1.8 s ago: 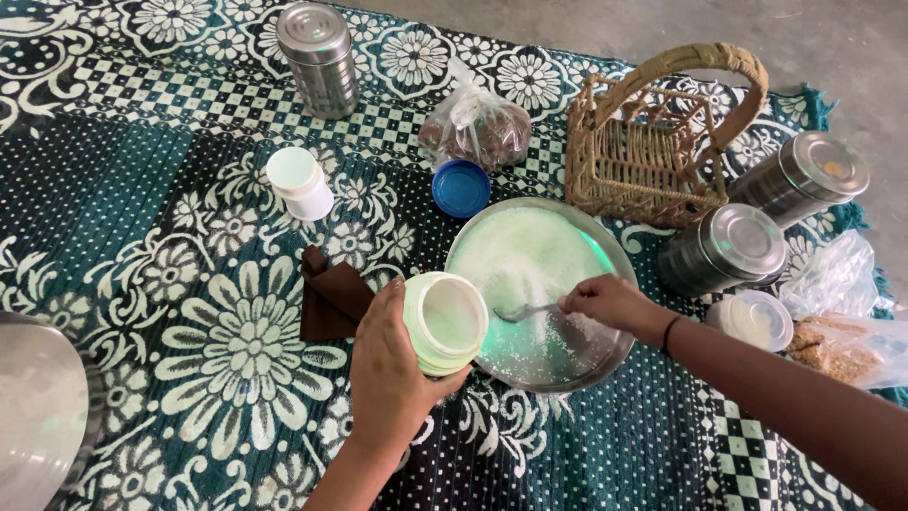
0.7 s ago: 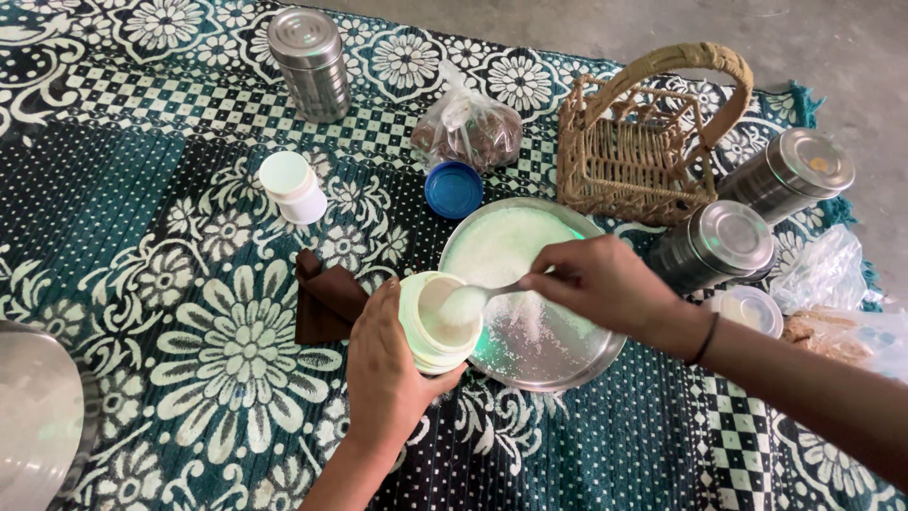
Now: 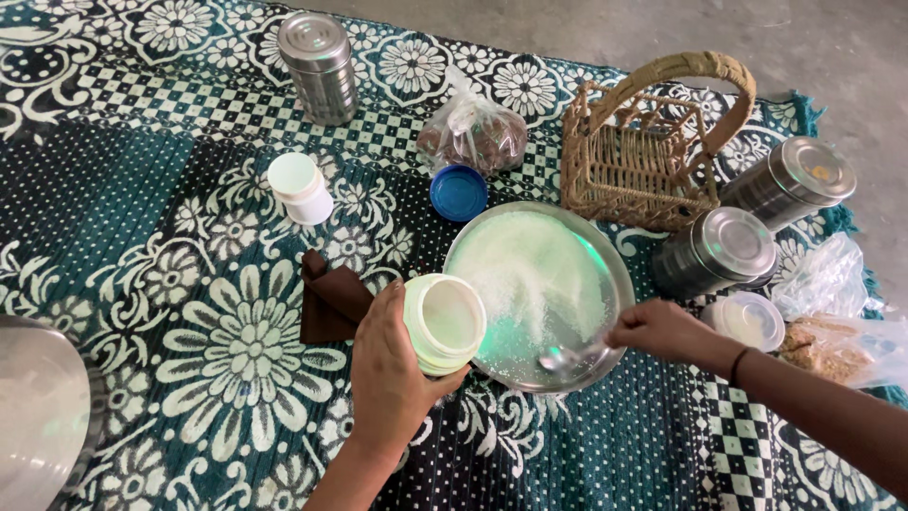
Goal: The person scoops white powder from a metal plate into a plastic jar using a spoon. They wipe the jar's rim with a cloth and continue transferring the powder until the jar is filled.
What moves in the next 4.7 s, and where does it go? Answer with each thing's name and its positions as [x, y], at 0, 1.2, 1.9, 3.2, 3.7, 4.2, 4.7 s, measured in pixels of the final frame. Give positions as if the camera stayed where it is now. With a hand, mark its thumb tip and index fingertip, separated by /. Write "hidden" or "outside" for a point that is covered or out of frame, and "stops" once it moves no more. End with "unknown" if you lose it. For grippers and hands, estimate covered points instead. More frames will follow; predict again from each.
metal spoon: [575, 353] [544, 271] [519, 269] [543, 287] [492, 292] [524, 280] [532, 340]
right hand: [611, 340]/[619, 345] [579, 263]/[583, 268] [563, 272]/[567, 264] [572, 275]/[578, 280] [527, 280]/[536, 274] [559, 272]/[567, 270] [561, 327]/[565, 338]

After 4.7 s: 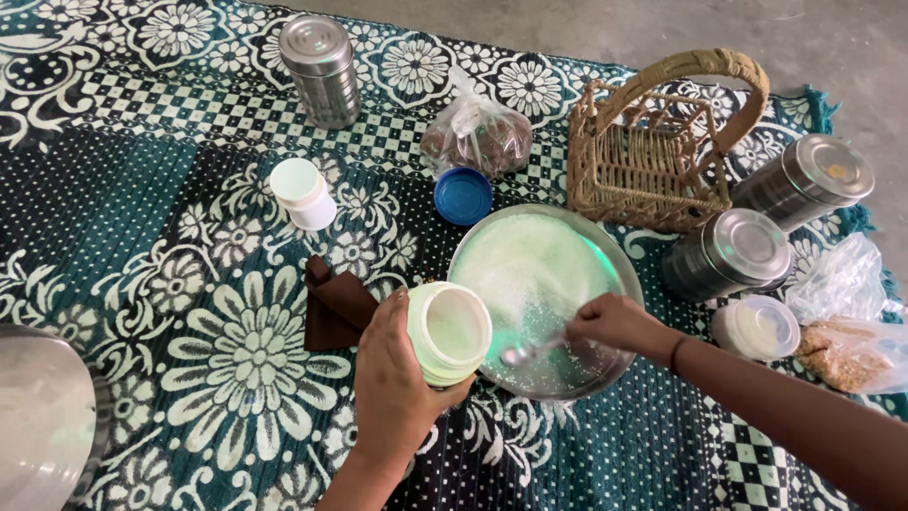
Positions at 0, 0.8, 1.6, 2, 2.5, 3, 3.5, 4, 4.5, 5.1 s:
metal spoon: [539, 345] [550, 282] [523, 274] [521, 354] [506, 298] [545, 274] [492, 306] [539, 278] [630, 333] [552, 278]
right hand: [569, 332]/[573, 342] [584, 276]/[589, 279] [565, 276]/[568, 266] [547, 337]/[544, 348] [542, 299]/[538, 310] [582, 277]/[578, 288] [538, 297]/[534, 295] [579, 277]/[579, 270] [662, 311]/[663, 318] [578, 264]/[586, 268]

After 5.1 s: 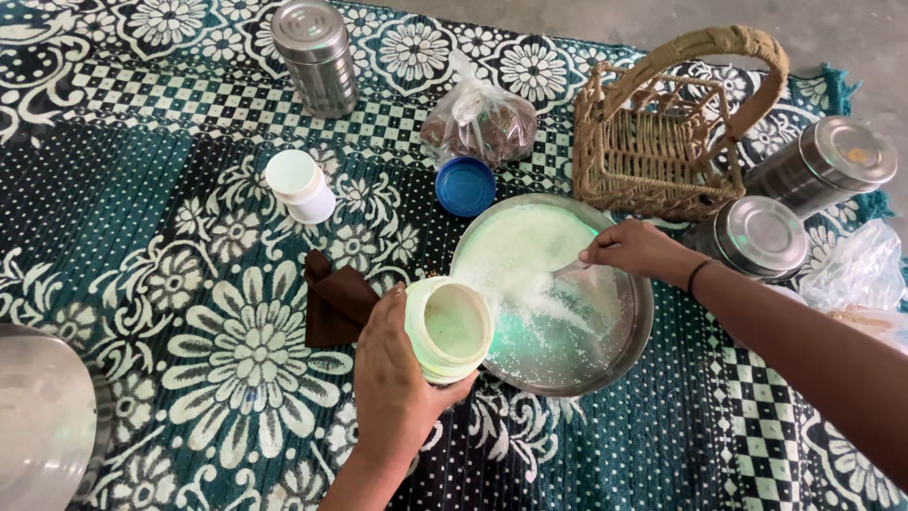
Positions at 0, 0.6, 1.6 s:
metal spoon: [556, 273] [550, 265] [630, 338]
right hand: [583, 258]/[591, 262] [590, 247]/[593, 246] [656, 313]/[667, 315]

